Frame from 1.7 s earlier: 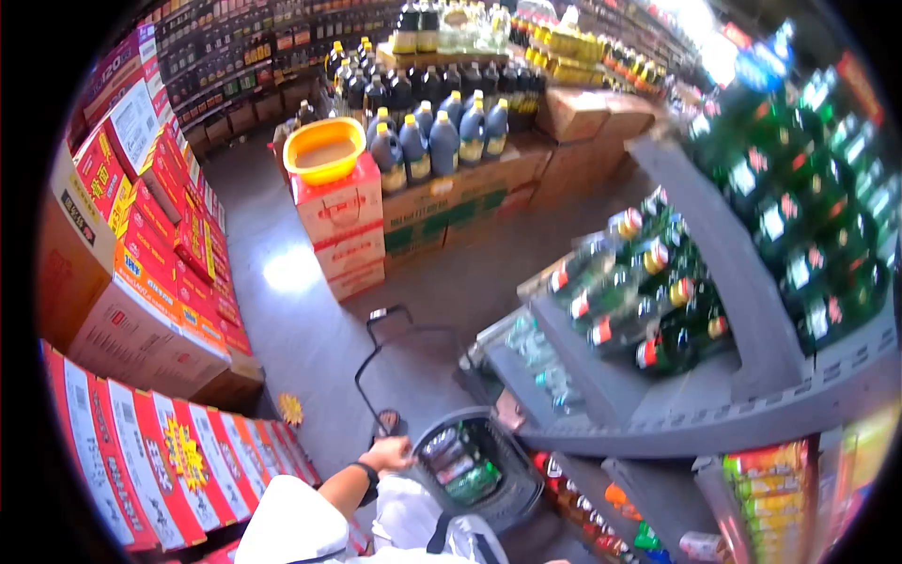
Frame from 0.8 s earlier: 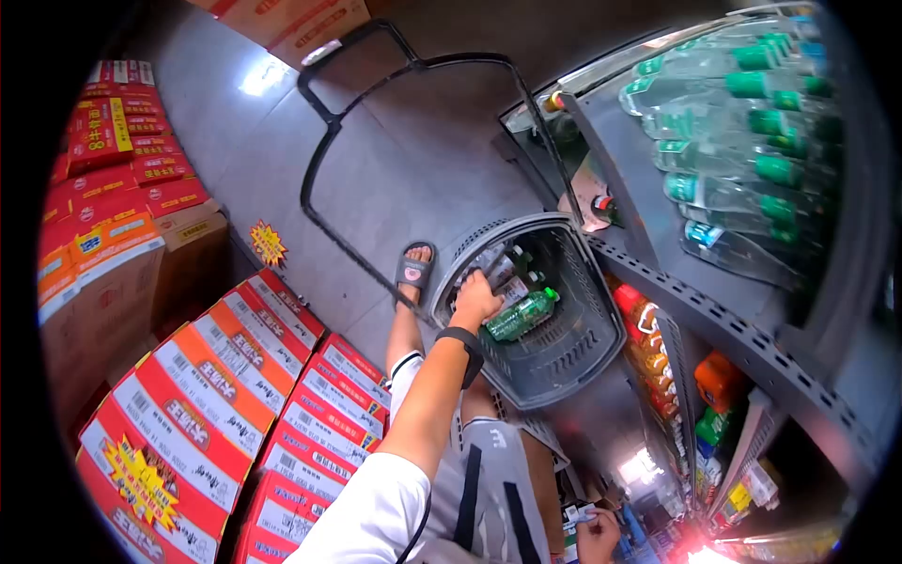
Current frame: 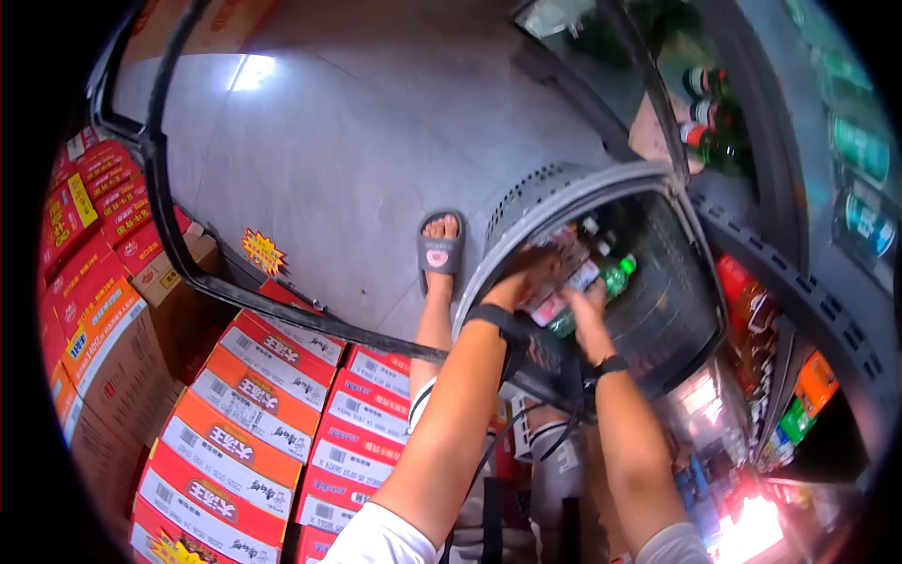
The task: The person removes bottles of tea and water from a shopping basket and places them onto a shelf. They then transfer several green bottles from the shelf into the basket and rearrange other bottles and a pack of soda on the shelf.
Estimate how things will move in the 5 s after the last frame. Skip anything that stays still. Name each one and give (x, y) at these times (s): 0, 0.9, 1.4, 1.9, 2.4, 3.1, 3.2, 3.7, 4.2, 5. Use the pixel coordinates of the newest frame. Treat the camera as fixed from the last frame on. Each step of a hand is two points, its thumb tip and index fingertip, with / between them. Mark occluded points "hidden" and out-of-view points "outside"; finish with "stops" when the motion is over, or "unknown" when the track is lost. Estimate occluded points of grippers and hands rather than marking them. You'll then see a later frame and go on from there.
pink-label tea bottle: (575, 282) (618, 332) outside outside (830, 496) (826, 459) (826, 461) (826, 512) stops
pink-label tea bottle: (555, 286) (628, 329) outside hidden hidden hidden hidden hidden hidden (785, 560)
pink-label tea bottle: (540, 293) (586, 330) hidden hidden hidden hidden hidden hidden hidden hidden
left hand: (560, 271)/(551, 261) (599, 333)/(603, 313) unknown
right hand: (563, 287)/(587, 266) (634, 346)/(630, 320) unknown

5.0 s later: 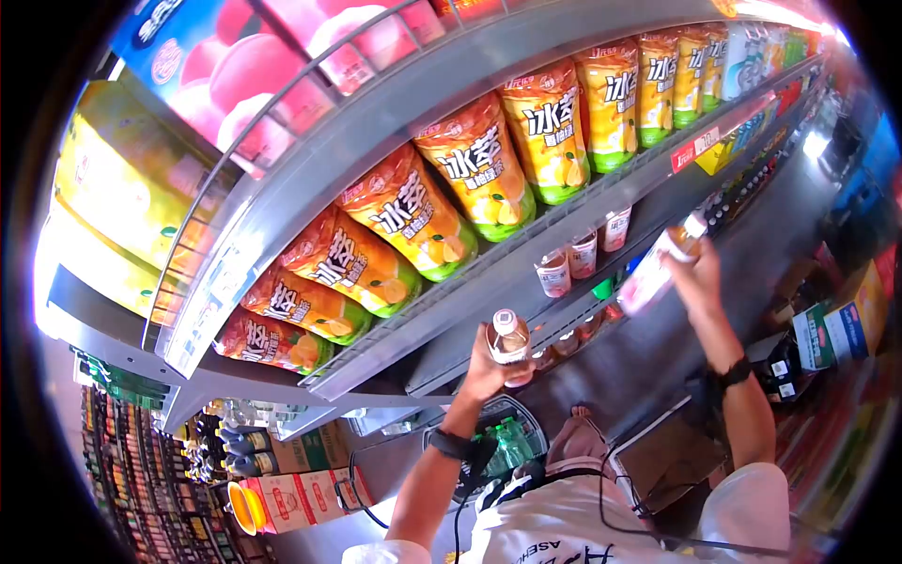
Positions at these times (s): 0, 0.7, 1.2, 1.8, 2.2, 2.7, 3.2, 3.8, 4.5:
pink-label tea bottle: (658, 268) (639, 221) (639, 219) (638, 224) (637, 227) hidden hidden hidden (635, 220)
pink-label tea bottle: (510, 348) (520, 292) (530, 293) (530, 291) (531, 293) (533, 292) (537, 291) stops
left hand: (533, 371)/(514, 329) (541, 288)/(529, 272) (544, 283)/(540, 266) (563, 257)/(554, 227) (556, 247)/(542, 219) (550, 245)/(533, 219) (558, 246)/(540, 219) (570, 251)/(554, 223) (543, 262)/(536, 245)
right hand: (660, 256)/(673, 238) (633, 197)/(640, 184) (627, 206)/(627, 189) (614, 213)/(615, 213) (605, 220)/(608, 206) (587, 232)/(584, 224) (600, 235)/(593, 227) (619, 217)/(617, 198) (633, 191)/(631, 177)

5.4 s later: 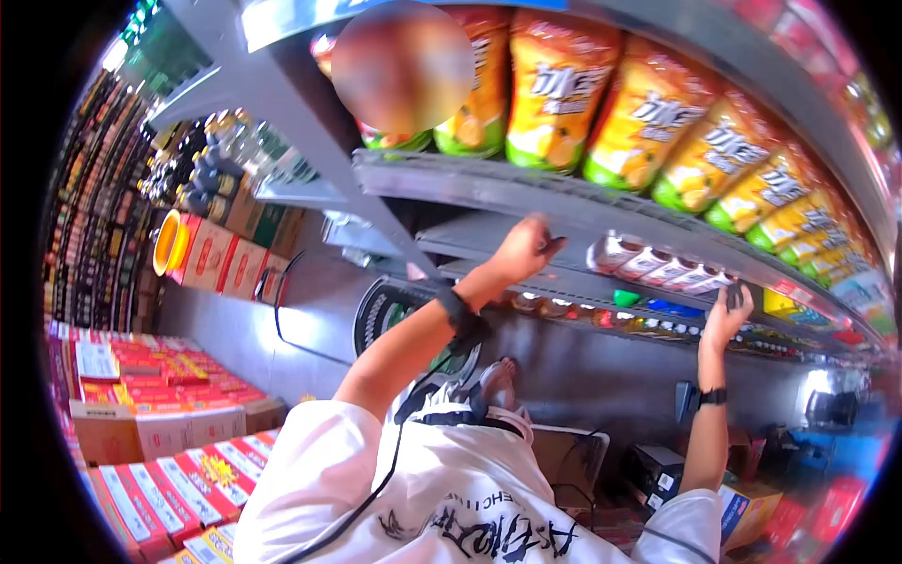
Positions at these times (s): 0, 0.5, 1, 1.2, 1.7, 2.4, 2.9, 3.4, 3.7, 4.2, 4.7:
green soda bottle: hidden (446, 346) (446, 346) (446, 346) (446, 346) (430, 348) (421, 341) stops
green soda bottle: hidden hidden hidden hidden (380, 318) (400, 326) (404, 328) (401, 322) stops
left hand: (557, 245)/(554, 235) (353, 327)/(355, 327) (342, 331)/(342, 333) (348, 324)/(347, 329) (377, 327)/(374, 333) (399, 334)/(394, 333) (389, 328)/(389, 324) (396, 323)/(393, 321) (399, 327)/(395, 325) stops
right hand: (720, 287)/(739, 285) (497, 336)/(503, 327) (373, 325)/(377, 317) (383, 327)/(387, 319) (406, 328)/(412, 321) (414, 327)/(424, 318) (418, 320)/(425, 315) (428, 327)/(434, 326) (437, 321)/(441, 319) (442, 320)/(446, 321) (434, 320)/(438, 314)

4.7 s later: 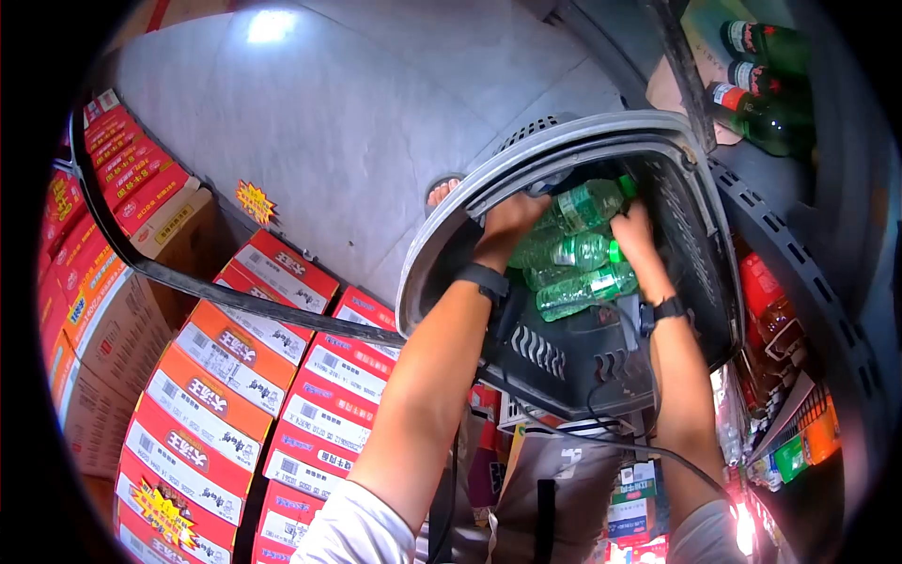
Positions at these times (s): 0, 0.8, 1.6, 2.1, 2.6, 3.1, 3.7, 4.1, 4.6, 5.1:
clear water bottle with blue label: hidden (520, 186) (521, 438) hidden hidden hidden hidden hidden hidden hidden
clear water bottle with blue label: hidden (642, 229) outside hidden hidden hidden hidden hidden hidden hidden
left hand: (545, 198)/(522, 169) (534, 211)/(492, 193) (553, 465)/(481, 418) unknown
right hand: (613, 214)/(623, 196) (636, 245)/(656, 240) outside unknown

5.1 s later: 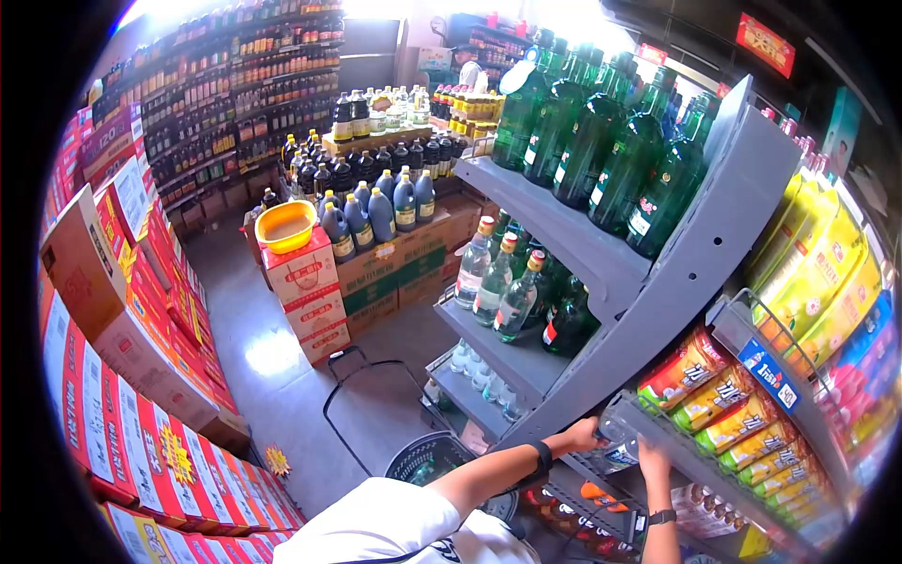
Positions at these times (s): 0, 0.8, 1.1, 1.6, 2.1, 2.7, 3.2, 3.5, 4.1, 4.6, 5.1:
clear water bottle with blue label: (615, 430) (603, 430) (600, 435) (601, 434) (598, 430) (597, 431) (591, 421) (594, 424) (598, 428) stops
left hand: (605, 444)/(604, 426) (609, 446)/(607, 413) (592, 450)/(594, 415) (584, 458)/(593, 429) (587, 451)/(590, 417) (596, 434)/(588, 428) (587, 429)/(591, 405) (590, 431)/(594, 416) (595, 434)/(595, 425) (596, 437)/(596, 423) (565, 445)/(572, 428)
right hand: (640, 437)/(648, 430) (618, 422)/(622, 413) (616, 423)/(618, 412) (619, 424)/(623, 414) (618, 416)/(622, 406) (640, 448)/(662, 449) (654, 432)/(654, 426) (650, 451)/(648, 444) (638, 433)/(645, 425) (638, 434)/(646, 429) (637, 433)/(642, 434)

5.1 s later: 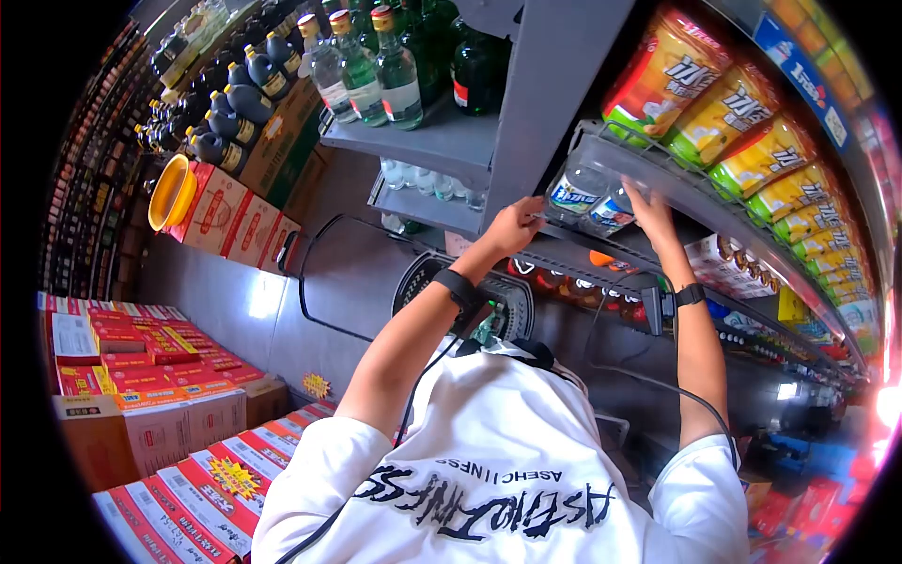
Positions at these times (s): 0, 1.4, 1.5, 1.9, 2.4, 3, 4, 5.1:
clear water bottle with blue label: hidden hidden hidden (479, 323) (474, 325) (472, 315) (462, 294) (612, 295)
clear water bottle with blue label: hidden hidden hidden hidden hidden (490, 307) (538, 323) (679, 235)
left hand: (542, 221)/(541, 196) (464, 295)/(461, 297) (472, 297)/(469, 298) (485, 301)/(484, 301) (482, 306)/(480, 299) (479, 316)/(477, 309) (460, 315)/(469, 302) (608, 298)/(622, 286)
right hand: (627, 180)/(634, 181) (491, 295)/(497, 303) (495, 297)/(501, 304) (503, 310)/(504, 312) (493, 309)/(500, 310) (492, 311)/(503, 309) (583, 338)/(581, 356) (699, 225)/(706, 221)

